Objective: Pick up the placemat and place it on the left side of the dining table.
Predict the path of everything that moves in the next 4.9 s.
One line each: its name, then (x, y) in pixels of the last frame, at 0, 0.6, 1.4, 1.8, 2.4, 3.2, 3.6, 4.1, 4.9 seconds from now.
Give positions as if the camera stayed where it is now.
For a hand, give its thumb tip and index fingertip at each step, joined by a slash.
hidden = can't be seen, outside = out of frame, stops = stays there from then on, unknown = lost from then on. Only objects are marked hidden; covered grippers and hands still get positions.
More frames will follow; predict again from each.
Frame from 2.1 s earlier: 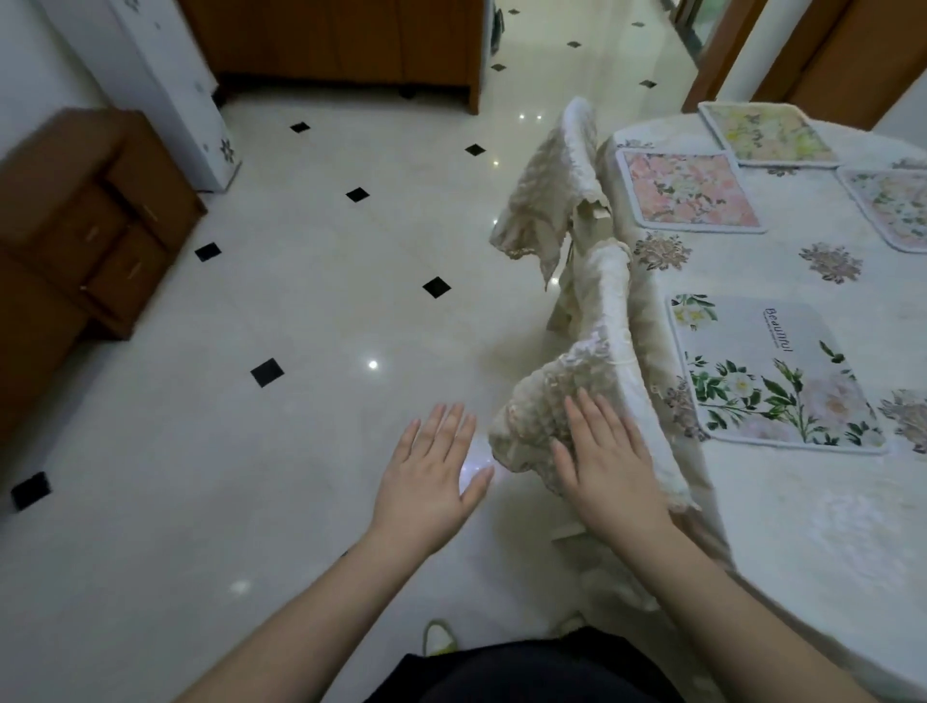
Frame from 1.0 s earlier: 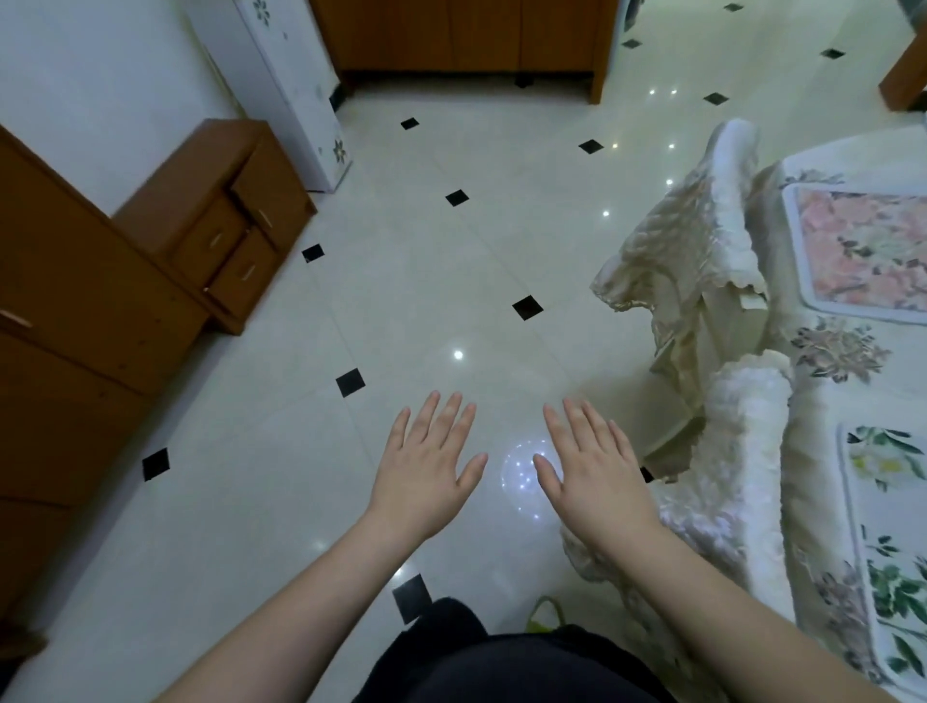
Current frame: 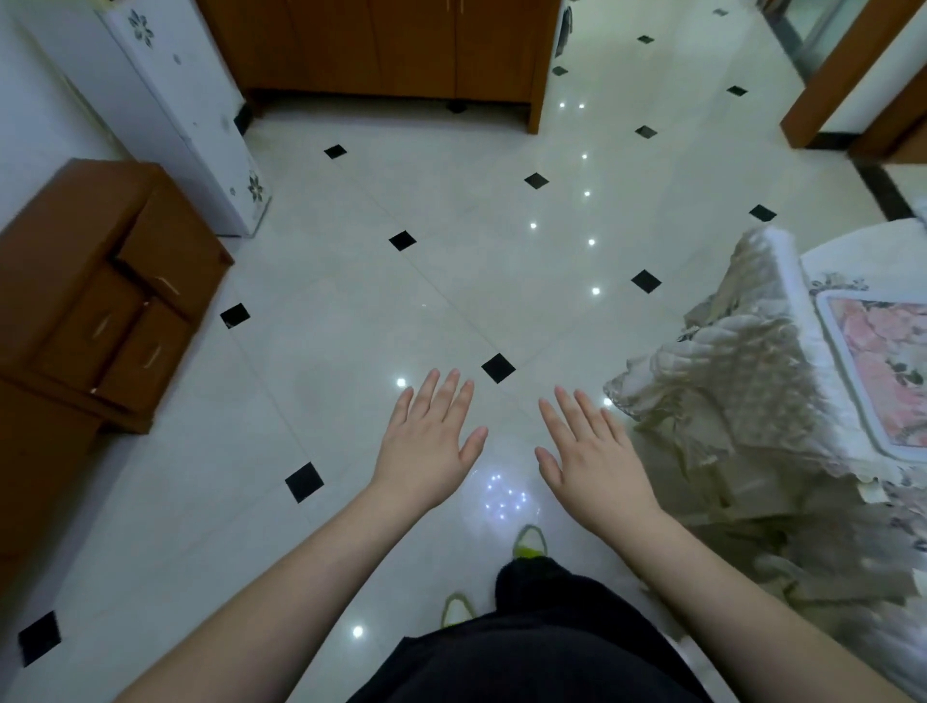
left hand: (479, 422)/(465, 371) (552, 259)/(540, 228) (520, 138)/(519, 117) (566, 111)/(570, 94) (715, 101)/(722, 84) (829, 81)/(846, 68) (882, 71)/(901, 65) outside outside
right hand: (539, 444)/(547, 394) (588, 285)/(591, 256) (550, 146)/(561, 130) (581, 125)/(597, 110) (741, 113)/(761, 106) (840, 98)/(864, 95) (893, 93)/(920, 94) outside outside

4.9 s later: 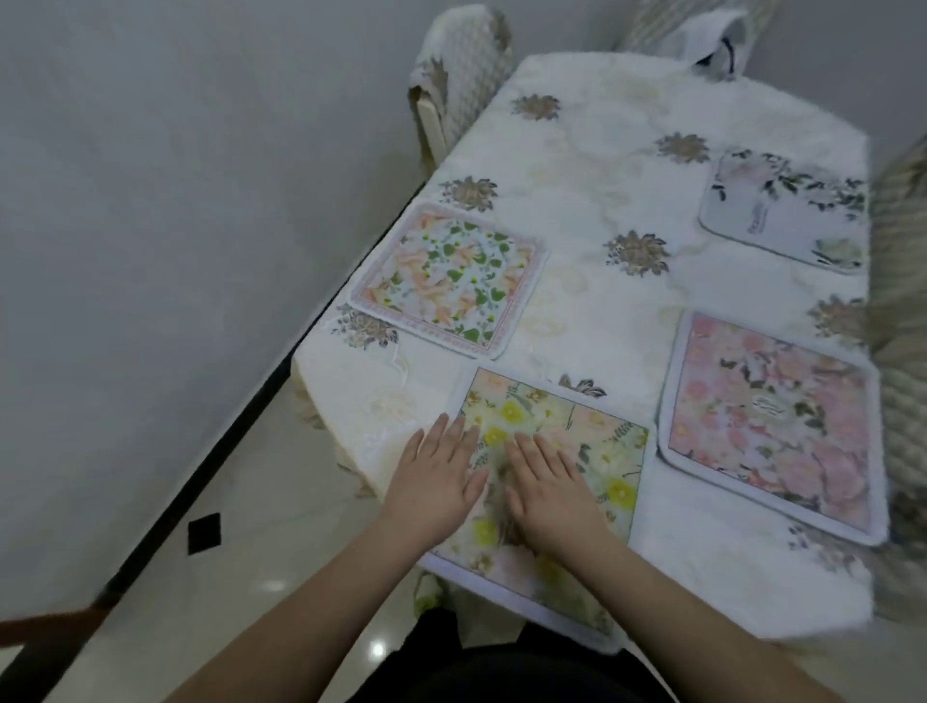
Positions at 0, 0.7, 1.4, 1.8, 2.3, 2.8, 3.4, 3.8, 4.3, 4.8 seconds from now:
yellow-green floral placemat: (533, 486) (533, 486) (534, 482) (533, 483) (524, 490) (555, 555) (410, 666) outside outside outside
left hand: (483, 466)/(473, 421) (487, 482)/(495, 439) (474, 469)/(478, 427) (461, 463)/(472, 409) (455, 461)/(438, 405) (465, 515)/(453, 444) (281, 651)/(249, 572) outside outside outside
right hand: (507, 479)/(511, 432) (539, 512)/(563, 470) (588, 521)/(631, 495) (600, 517)/(635, 483) (604, 528)/(626, 488) (653, 601)/(705, 550) (537, 675)/(575, 586) outside/(213, 659) outside (108, 581)/(134, 492)

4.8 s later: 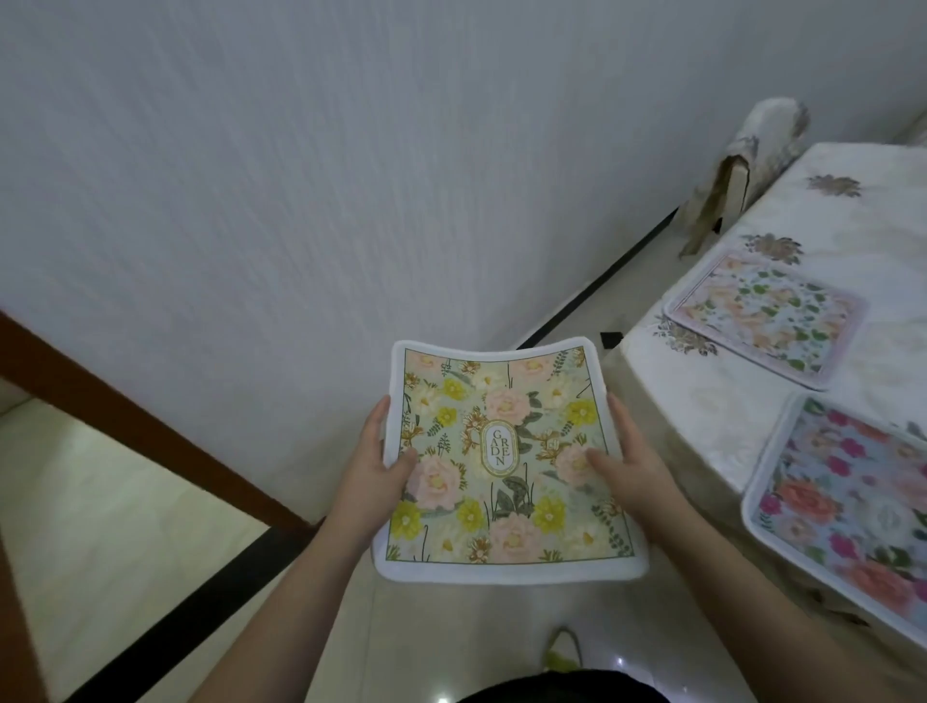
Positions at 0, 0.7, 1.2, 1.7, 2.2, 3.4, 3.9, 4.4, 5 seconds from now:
yellow-green floral placemat: (500, 448) (483, 348) (457, 292) (529, 243) (574, 214) (681, 140) (749, 123) (799, 112) (856, 148)
left hand: (411, 448)/(388, 397) (413, 339)/(395, 301) (397, 281)/(386, 242) (478, 221)/(479, 188) (527, 190)/(533, 159) (643, 119)/(655, 90) (712, 103)/(728, 74) (776, 93)/(802, 68) (853, 125)/(893, 107)
right hand: (587, 448)/(610, 391) (549, 339)/(564, 298) (508, 286)/(534, 254) (580, 242)/(610, 216) (625, 214)/(654, 193) (725, 153)/(763, 132) (793, 138)/(836, 119) (830, 135)/(879, 120) (865, 174)/(919, 167)

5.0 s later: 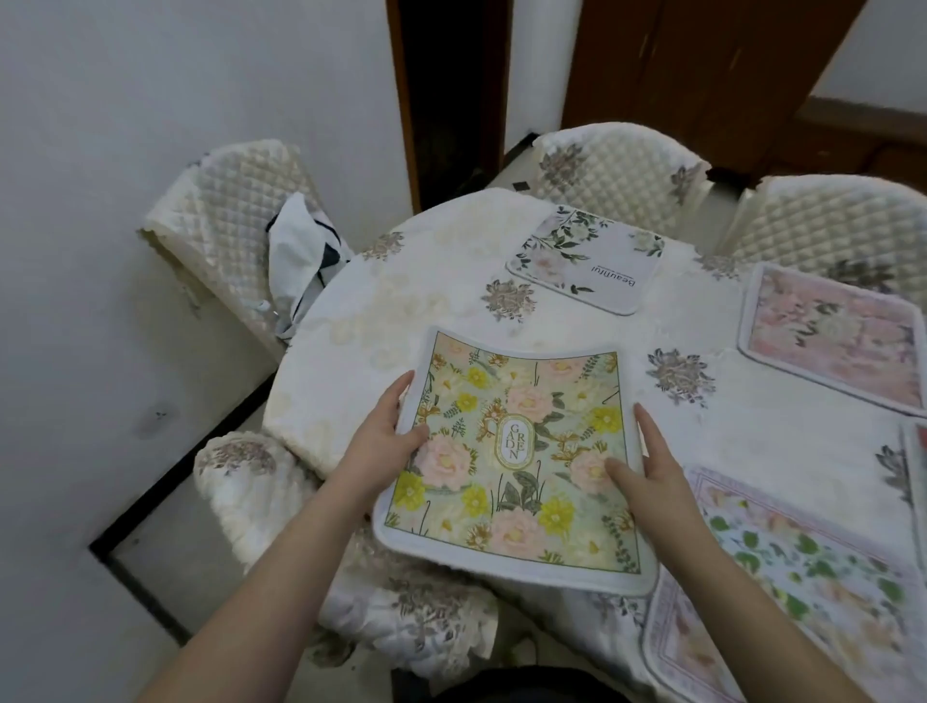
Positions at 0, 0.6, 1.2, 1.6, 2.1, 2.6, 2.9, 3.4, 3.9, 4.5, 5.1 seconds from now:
yellow-green floral placemat: (516, 442) (533, 416) (475, 441) (473, 443) (484, 448) stops
left hand: (427, 423)/(415, 369) (463, 383)/(461, 337) (414, 404)/(419, 364) (414, 405)/(418, 365) (413, 410)/(423, 378) (458, 387)/(472, 368) (491, 401)/(506, 379) (493, 394)/(508, 371) (491, 393)/(502, 363) (447, 390)/(458, 359) (464, 440)/(476, 408)
right hand: (609, 454)/(637, 401) (606, 452)/(644, 415) (538, 483)/(561, 468) (542, 479)/(560, 471) (549, 486)/(573, 480) (519, 424)/(539, 407) (503, 399)/(524, 382) (502, 401)/(523, 379) (523, 407)/(551, 388) (554, 434)/(582, 410) (472, 445)/(496, 419)

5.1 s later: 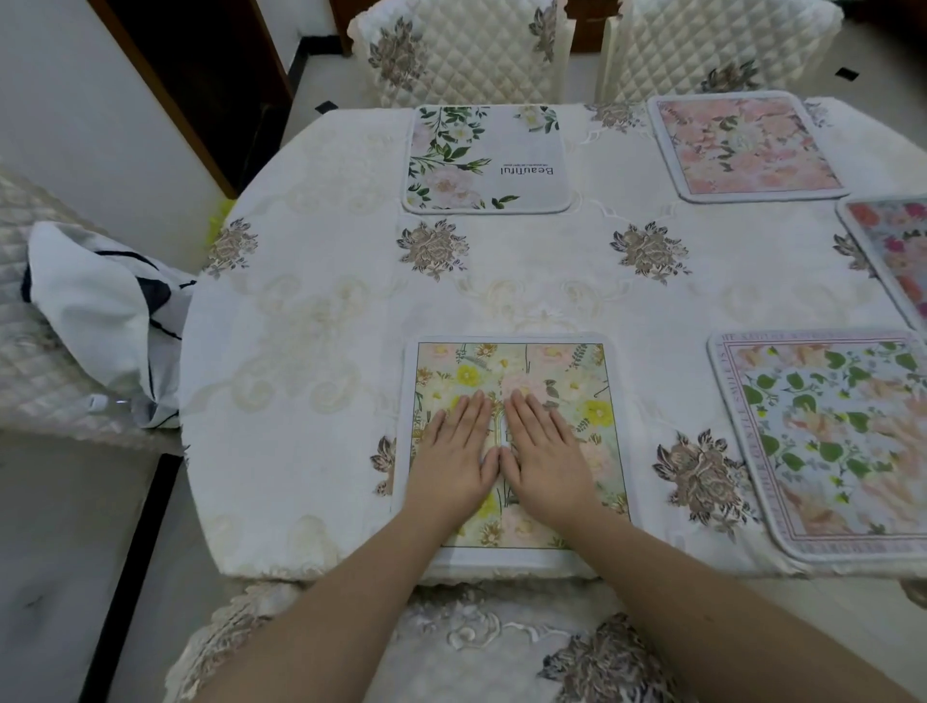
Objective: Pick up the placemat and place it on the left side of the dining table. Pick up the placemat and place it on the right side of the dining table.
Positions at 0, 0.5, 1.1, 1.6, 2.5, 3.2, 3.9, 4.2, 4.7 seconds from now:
left hand: (493, 442)/(481, 397) (490, 471)/(484, 417) (450, 524)/(453, 457) (484, 482)/(481, 436) (408, 539)/(418, 467) (681, 554)/(676, 501) outside outside outside
right hand: (504, 442)/(511, 397) (516, 452)/(521, 406) (598, 500)/(597, 444) (516, 478)/(518, 428) (590, 549)/(589, 479) (788, 611)/(802, 550) outside outside outside

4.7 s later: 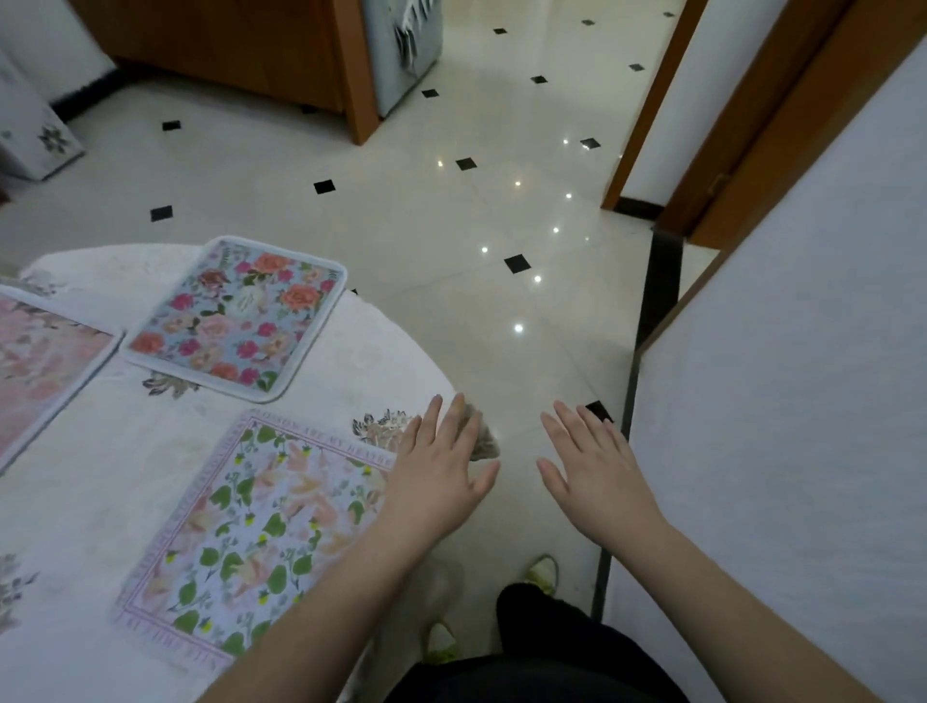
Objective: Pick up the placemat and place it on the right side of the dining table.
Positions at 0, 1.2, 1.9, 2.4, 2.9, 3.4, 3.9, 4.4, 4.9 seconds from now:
left hand: (492, 460)/(473, 408) (565, 225)/(539, 210) (512, 149)/(501, 140) (470, 112)/(450, 109) (397, 131)/(372, 132) (288, 165)/(257, 164) (225, 220)/(190, 232) (215, 263)/(190, 293) (276, 285)/(264, 318)
right hand: (541, 453)/(547, 406) (617, 248)/(620, 222) (567, 158)/(566, 138) (521, 100)/(512, 86) (427, 106)/(410, 93) (303, 140)/(278, 128) (222, 194)/(187, 193) (177, 235)/(138, 251) (218, 270)/(191, 296)

